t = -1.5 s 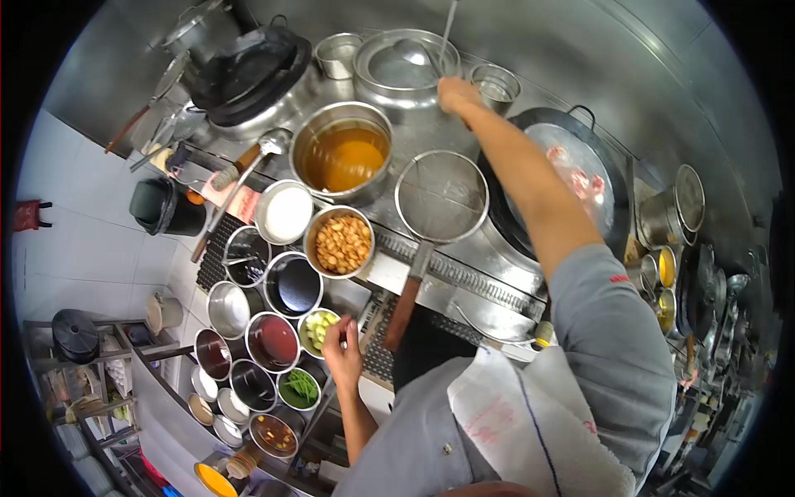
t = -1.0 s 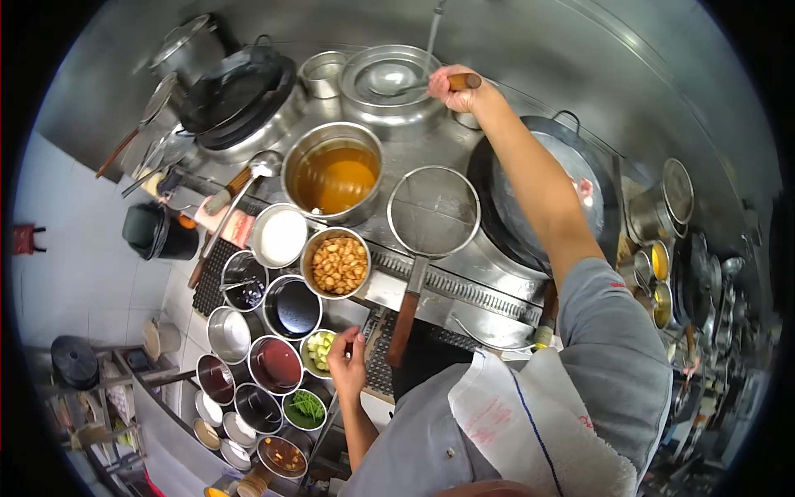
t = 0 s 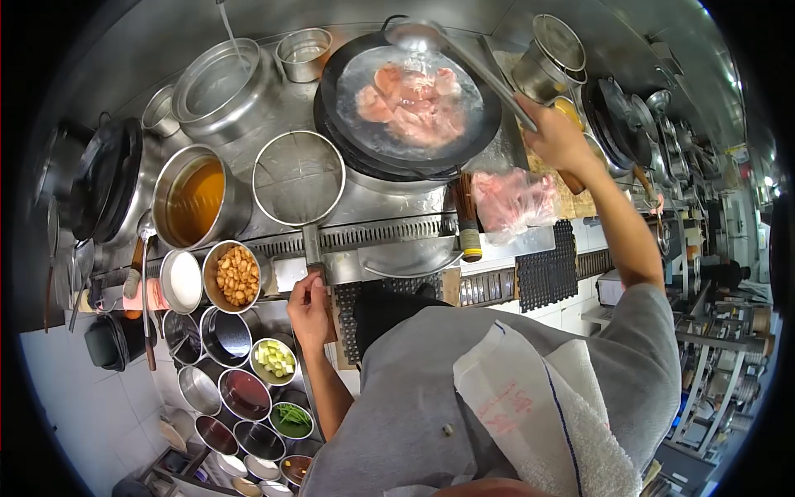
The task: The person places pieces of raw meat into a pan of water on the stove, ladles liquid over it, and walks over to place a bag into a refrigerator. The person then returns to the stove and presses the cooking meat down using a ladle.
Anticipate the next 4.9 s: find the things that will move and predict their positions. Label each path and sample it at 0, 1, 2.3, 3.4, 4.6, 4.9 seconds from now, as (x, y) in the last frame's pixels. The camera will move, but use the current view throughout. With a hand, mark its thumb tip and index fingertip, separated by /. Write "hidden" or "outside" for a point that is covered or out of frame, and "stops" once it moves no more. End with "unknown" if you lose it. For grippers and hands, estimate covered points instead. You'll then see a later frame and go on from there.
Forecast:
metal ladle with wooden handle: (484, 77) (552, 212) (592, 241) (565, 218) outside (531, 110)
left hand: (318, 281)/(319, 276) (467, 240)/(464, 235) (595, 324)/(590, 319) (552, 325)/(547, 319) (309, 302)/(314, 297) (339, 283)/(344, 282)
right hand: (529, 127)/(519, 89) (538, 257)/(545, 241) (554, 367)/(556, 364) (525, 262)/(521, 257) (288, 6)/(295, 7) (537, 242)/(530, 223)

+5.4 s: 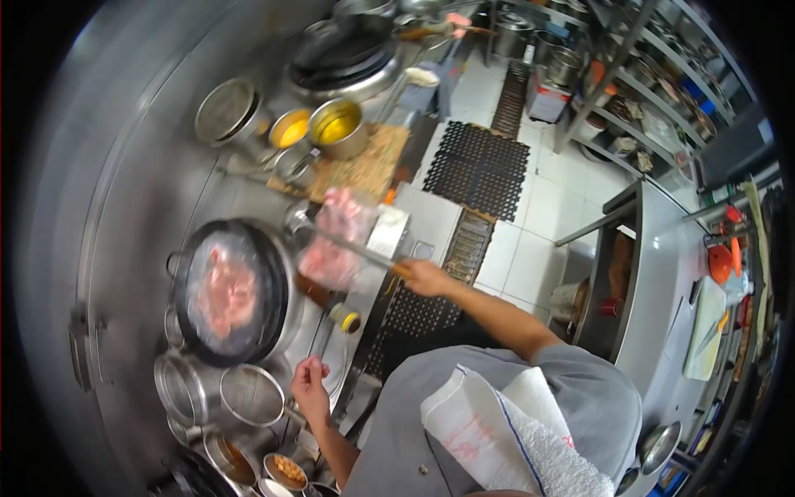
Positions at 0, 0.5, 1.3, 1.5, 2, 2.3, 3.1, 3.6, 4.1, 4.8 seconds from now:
metal ladle with wooden handle: (352, 246) (390, 226) hidden hidden hidden hidden hidden hidden hidden hidden
left hand: (314, 361)/(318, 357) (412, 265)/(411, 266) (600, 85)/(598, 88) (615, 94)/(613, 96) (645, 101)/(643, 103) (688, 136)/(686, 138) (712, 171)/(710, 173) (729, 175)/(727, 175) (727, 169)/(725, 169) (719, 133)/(717, 133)
right hand: (409, 282)/(402, 266) (478, 227)/(479, 225) (639, 173)/(634, 176) (652, 159)/(648, 161) (685, 160)/(683, 165) (690, 179)/(689, 187) (733, 222)/(733, 225) (735, 231)/(733, 235) (741, 197)/(740, 196) (733, 164)/(731, 164)

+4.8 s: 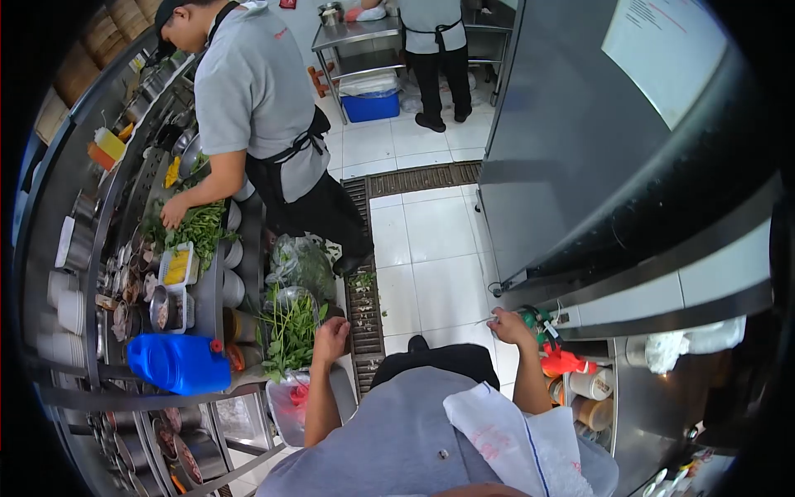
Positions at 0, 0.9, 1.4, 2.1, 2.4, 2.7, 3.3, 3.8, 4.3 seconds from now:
left hand: (348, 326)/(346, 324) (361, 215)/(359, 219) (372, 112)/(373, 116) (343, 85)/(343, 90) (324, 88)/(323, 92) (315, 89)/(316, 94) (309, 82)/(309, 86) (328, 65)/(327, 68) (332, 56)/(332, 60)
right hand: (489, 323)/(494, 312) (428, 157)/(426, 153) (444, 110)/(448, 112) (395, 75)/(397, 77) (375, 70)/(379, 73) (358, 65)/(362, 67) (353, 65)/(357, 67) (359, 67)/(362, 70) (367, 72)/(369, 75)

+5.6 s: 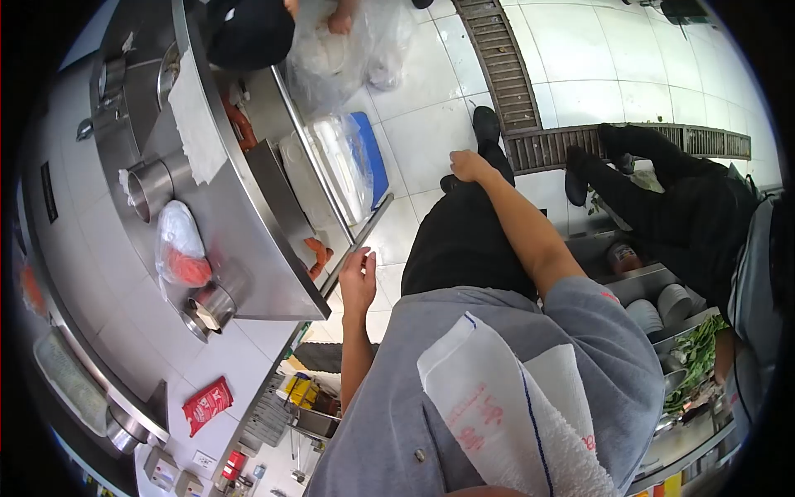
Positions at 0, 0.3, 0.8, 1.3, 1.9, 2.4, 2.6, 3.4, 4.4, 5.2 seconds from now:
small clear plastic bag of food: hidden (386, 65) (386, 65) (421, 104) (533, 52) (672, 11) hidden (643, 15) hidden hidden
left hand: (372, 254)/(367, 249) (372, 232)/(367, 228) (387, 238)/(380, 233) (398, 303)/(396, 304) (520, 64)/(509, 46) outside outside/(682, 9) (666, 68)/(654, 48) unknown
right hand: (453, 164)/(455, 163) (482, 142)/(484, 140) (424, 87)/(447, 79) (423, 109)/(421, 90) (538, 60)/(529, 33) (678, 30)/(663, 5) (725, 80)/(701, 51) (615, 9)/(623, 13) unknown

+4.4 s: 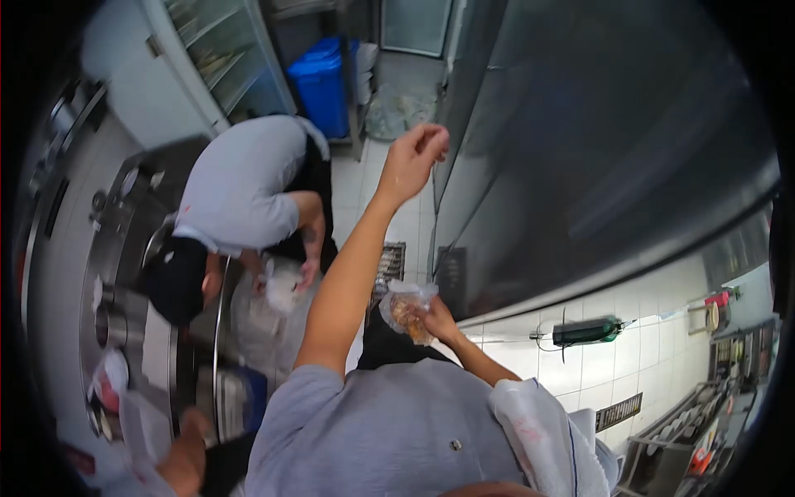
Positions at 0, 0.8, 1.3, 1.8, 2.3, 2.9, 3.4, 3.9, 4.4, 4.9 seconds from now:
small clear plastic bag of food: (410, 311) (457, 202) (447, 171) (485, 70) (484, 72) hidden hidden hidden hidden hidden
stainless steel refrigerator door: (462, 99) (499, 102) (425, 64) (423, 41) (434, 58) (578, 229) (531, 154) stops
left hand: (442, 138)/(443, 136) (515, 52)/(513, 60) (413, 12)/(421, 14) (410, 6)/(421, 18) (424, 11)/(434, 21) (501, 54)/(507, 46) (590, 212)/(613, 217) outside outside outside
right hand: (412, 309)/(416, 299) (457, 231)/(460, 225) (448, 197)/(453, 198) (505, 92)/(523, 105) (431, 212)/(448, 212) (423, 331)/(427, 329) (438, 408)/(436, 406) (399, 458)/(399, 457) (394, 450)/(394, 450) (399, 441)/(395, 438)

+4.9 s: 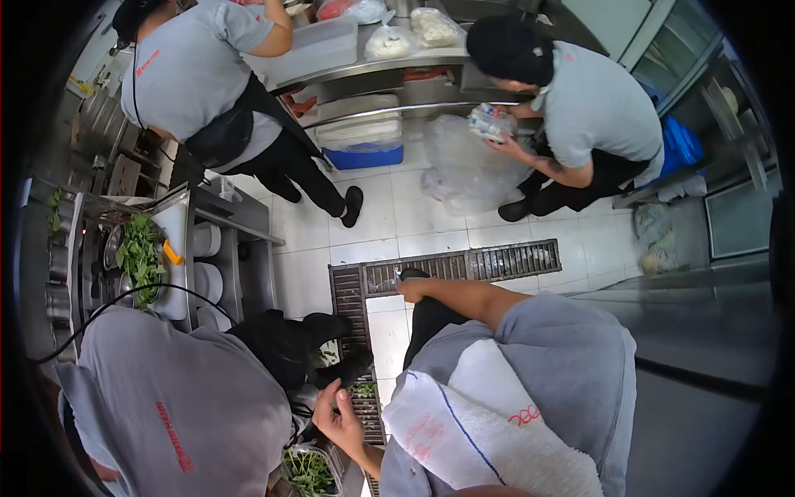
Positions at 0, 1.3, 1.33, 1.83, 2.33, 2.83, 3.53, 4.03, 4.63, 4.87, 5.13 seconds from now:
left hand: (337, 389)/(335, 383) (215, 127)/(220, 130) (215, 124)/(220, 127) (213, 121)/(219, 124) (208, 115)/(212, 119) (212, 105)/(217, 108) (219, 105)/(224, 108) (227, 102)/(231, 106) (311, 127)/(314, 129) (315, 163)/(318, 165) (318, 225)/(321, 225)
right hand: (408, 298)/(408, 294) (341, 166)/(345, 165) (337, 165)/(342, 163) (323, 163)/(328, 164) (338, 191)/(339, 191) (338, 168)/(341, 170) (339, 172)/(344, 174) (328, 170)/(331, 172) (384, 223)/(385, 222) (398, 226)/(398, 224) (387, 241)/(388, 239)

